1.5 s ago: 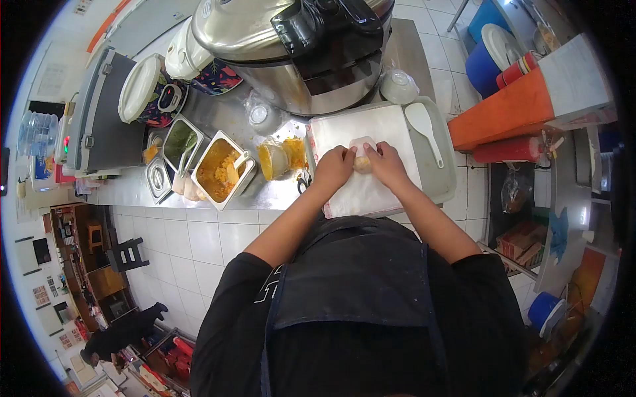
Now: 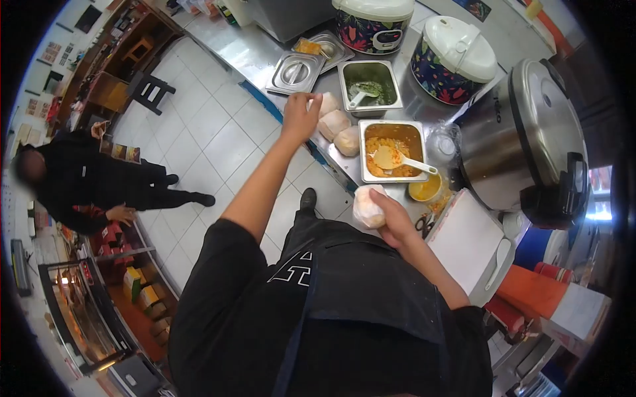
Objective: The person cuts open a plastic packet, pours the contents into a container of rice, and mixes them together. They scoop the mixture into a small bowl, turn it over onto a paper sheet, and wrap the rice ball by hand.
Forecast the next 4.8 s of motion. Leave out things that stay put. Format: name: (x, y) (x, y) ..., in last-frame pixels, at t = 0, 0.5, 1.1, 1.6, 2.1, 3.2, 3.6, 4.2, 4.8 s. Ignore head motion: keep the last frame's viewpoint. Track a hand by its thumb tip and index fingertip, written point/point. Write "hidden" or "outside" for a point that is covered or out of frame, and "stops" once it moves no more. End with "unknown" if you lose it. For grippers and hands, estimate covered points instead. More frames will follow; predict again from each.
paper-wrapped rice ball: (369, 206) (347, 155) (349, 158) (370, 173) (368, 167) stops
left hand: (322, 100)/(313, 96) (329, 106)/(323, 94) (323, 113)/(319, 98) (321, 112)/(320, 98) (319, 115)/(317, 102) (452, 235)/(449, 234) (372, 197)/(378, 201) (343, 205)/(349, 209) (315, 230)/(318, 218)
right hand: (373, 192)/(363, 193) (362, 147)/(359, 145) (364, 151)/(363, 147) (378, 169)/(384, 175) (375, 176)/(386, 172) (403, 278)/(389, 278) (398, 272)/(385, 275) (398, 268)/(386, 274) (461, 294)/(456, 283)

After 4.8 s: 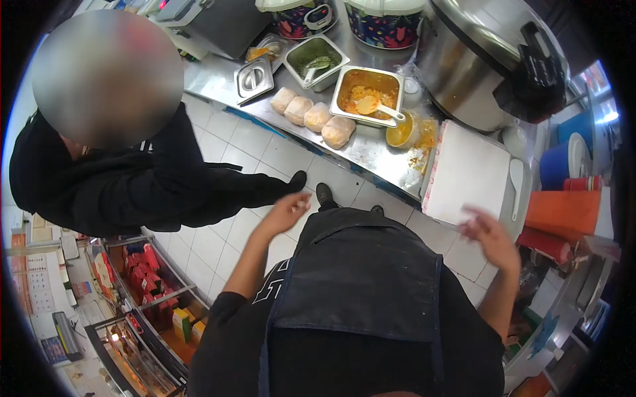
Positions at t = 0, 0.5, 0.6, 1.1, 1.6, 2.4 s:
right hand: (472, 222)/(464, 214) (489, 318)/(486, 261) (482, 309)/(473, 253) unknown

